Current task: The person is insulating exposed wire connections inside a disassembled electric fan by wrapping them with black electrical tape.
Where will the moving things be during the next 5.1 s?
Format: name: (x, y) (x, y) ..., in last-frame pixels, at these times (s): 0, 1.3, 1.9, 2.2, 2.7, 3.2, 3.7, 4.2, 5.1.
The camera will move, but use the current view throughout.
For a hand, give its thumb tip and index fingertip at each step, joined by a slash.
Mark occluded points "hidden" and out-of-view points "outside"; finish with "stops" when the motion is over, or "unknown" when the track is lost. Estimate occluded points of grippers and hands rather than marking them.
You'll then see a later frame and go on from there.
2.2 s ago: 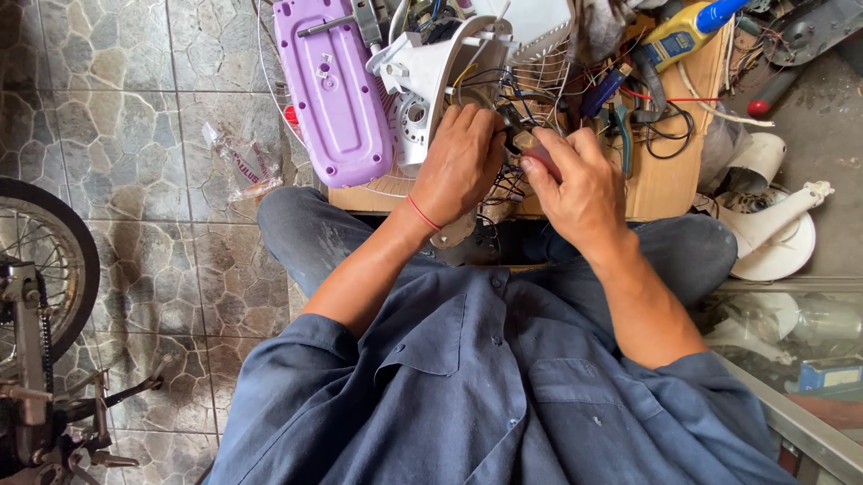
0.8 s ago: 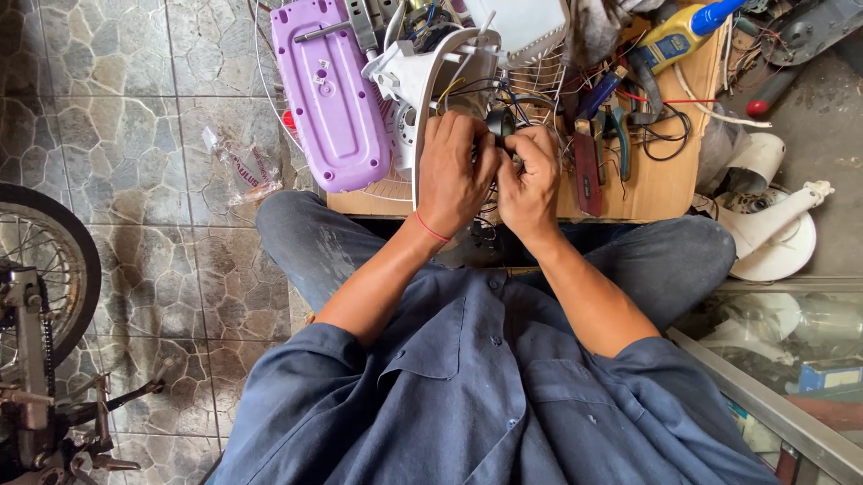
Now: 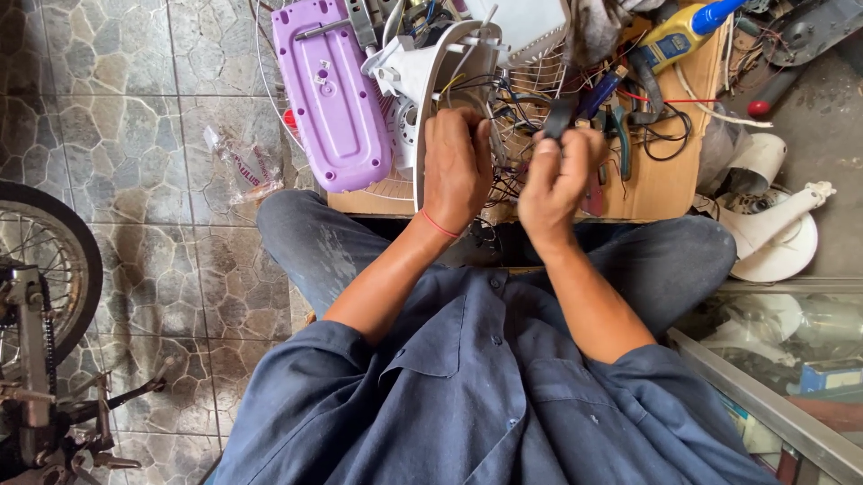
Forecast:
roll of black electrical tape: (558, 119) (585, 136) stops
blue wire: hidden (515, 107) (531, 116) (535, 123) (520, 120) (519, 120) (505, 107) (505, 107) (500, 92)
left hand: (485, 125)/(479, 126) (487, 152)/(481, 142) (427, 148)/(430, 136) (489, 198)/(492, 184) (503, 232)/(497, 217) (438, 230)/(421, 215) (490, 197)/(489, 157) (407, 179)/(414, 166) (410, 181)/(417, 174)
right hand: (544, 143)/(540, 149) (530, 127)/(528, 126) (578, 124)/(571, 109) (572, 143)/(568, 133) (560, 146)/(546, 133) (559, 145)/(548, 126) (519, 203)/(513, 194) (515, 141)/(503, 126) (504, 103)/(508, 79)

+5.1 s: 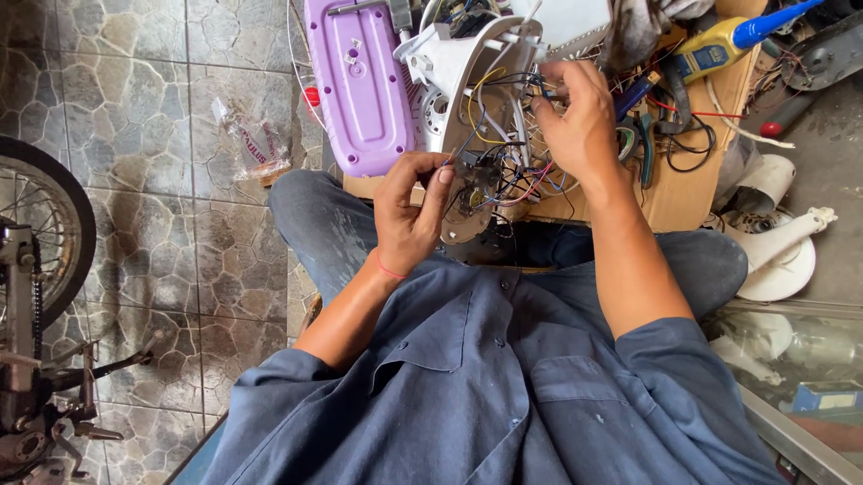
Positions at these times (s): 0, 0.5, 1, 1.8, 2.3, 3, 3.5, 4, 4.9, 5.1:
blue wire: (537, 89) (555, 107) (570, 97) (580, 154) (639, 89) (549, 119) (557, 153) (598, 101) (600, 146) (605, 144)
thin black wire: (460, 148) (471, 153) (491, 152) (489, 152) (490, 151) (495, 139) (498, 131) (507, 143) (476, 134) (487, 138)
left hand: (445, 171)/(451, 164) (461, 169)/(467, 165) (481, 170)/(485, 163) (479, 170)/(482, 166) (482, 170)/(485, 166) (540, 189)/(547, 191) (486, 138)/(491, 135) (496, 155)/(498, 155) (467, 144)/(472, 143) (476, 147)/(481, 146)
right hand: (537, 101)/(544, 77) (569, 109)/(559, 95) (584, 101)/(583, 88) (588, 172)/(576, 148) (640, 106)/(646, 65) (566, 161)/(555, 92) (574, 162)/(563, 145) (604, 88)/(576, 87) (551, 186)/(544, 173) (563, 180)/(561, 173)

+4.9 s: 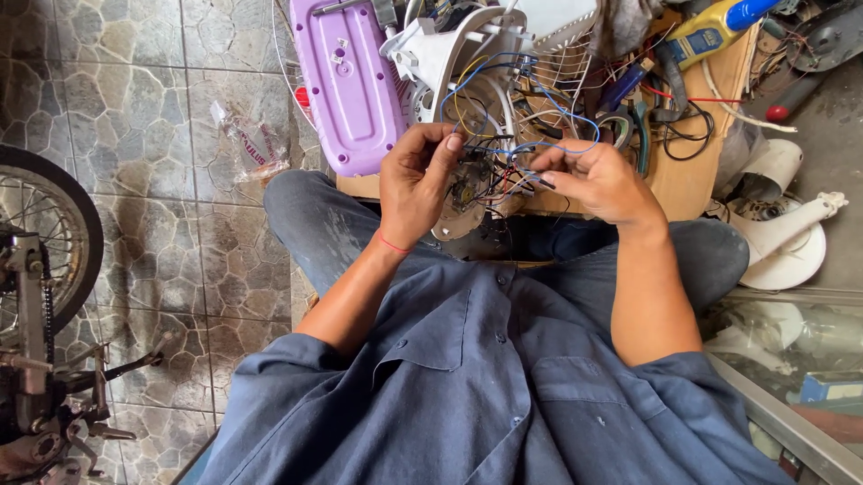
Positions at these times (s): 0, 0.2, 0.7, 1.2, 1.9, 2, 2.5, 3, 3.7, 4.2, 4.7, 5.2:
blue wire: (591, 135) (596, 132) (594, 133) (592, 134) (629, 95) (627, 92) (571, 110) (584, 117) (577, 136) (568, 113) (566, 116) (578, 116)
thin black wire: (462, 127) (473, 131) (473, 133) (469, 130) (485, 138) (492, 142) (493, 138) (452, 125) (430, 113) hidden hidden hidden
left hand: (454, 137)/(459, 136) (463, 140)/(468, 139) (460, 142)/(467, 141) (456, 142)/(461, 138) (470, 152)/(476, 148) (483, 161)/(488, 157) (481, 158)/(486, 156) (427, 137)/(432, 130) (397, 119)/(403, 115) (505, 184)/(509, 168) (397, 110)/(403, 95) (439, 148)/(441, 137)
right hand: (543, 177)/(536, 164) (556, 171)/(553, 164) (551, 201)/(555, 153) (557, 178)/(559, 148) (621, 116)/(606, 114) (616, 115)/(604, 111) (554, 139)/(549, 128) (602, 114)/(633, 60) (565, 159)/(551, 147) (501, 159)/(494, 149) (592, 123)/(596, 116) (614, 117)/(623, 115)

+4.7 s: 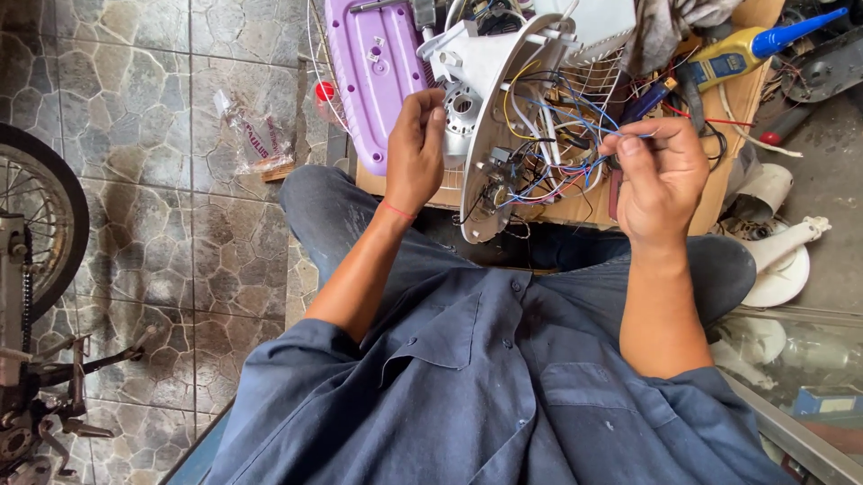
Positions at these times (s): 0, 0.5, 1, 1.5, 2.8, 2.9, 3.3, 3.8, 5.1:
blue wire: (607, 128) (621, 129) (589, 99) stops
left hand: (434, 111)/(441, 97) (484, 151)/(488, 140) (534, 127)/(544, 112) (537, 150)/(544, 142) (538, 150)/(541, 135) (539, 152)/(542, 137) (536, 150)/(535, 132) (535, 138)/(546, 125) (557, 150)/(552, 145)
right hand: (630, 137)/(633, 130) (655, 132)/(663, 131) (571, 147)/(564, 136) (543, 156)/(548, 146) (550, 171)/(552, 150) (546, 173)/(552, 147) (573, 129)/(565, 133) (567, 140)/(563, 138) (579, 139)/(575, 137)

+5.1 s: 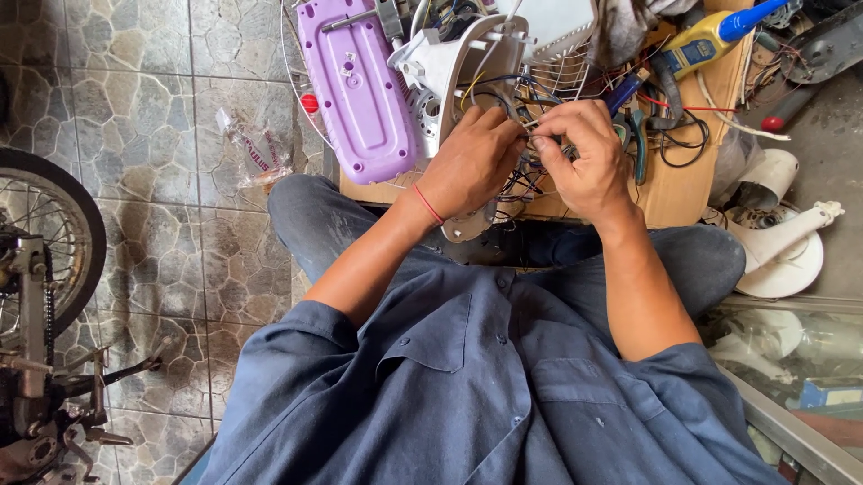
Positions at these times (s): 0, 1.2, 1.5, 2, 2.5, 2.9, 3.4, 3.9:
left hand: (523, 147)/(519, 143) (522, 147)/(519, 130) (504, 143)/(505, 139) (523, 139)/(511, 133) stops

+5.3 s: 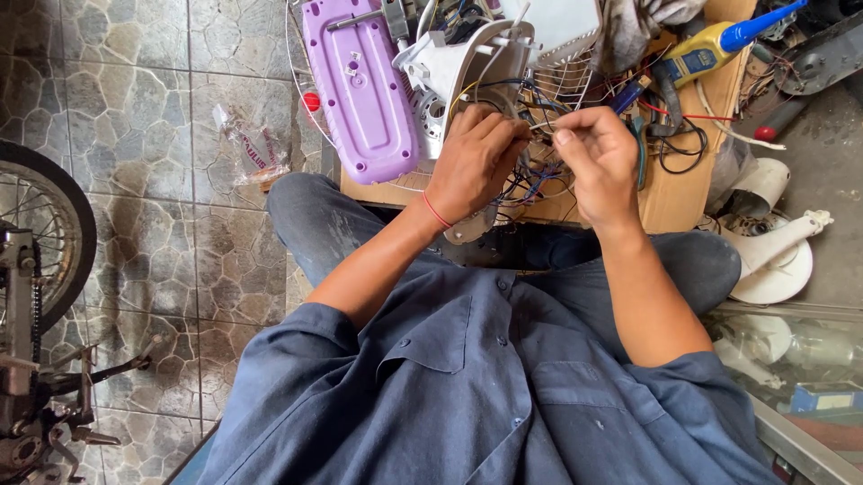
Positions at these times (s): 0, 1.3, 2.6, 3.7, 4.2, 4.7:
right hand: (560, 132)/(558, 126) (550, 139)/(541, 135) (540, 149)/(540, 143) (533, 149)/(533, 146) (553, 127)/(533, 144) (537, 145)/(536, 145)

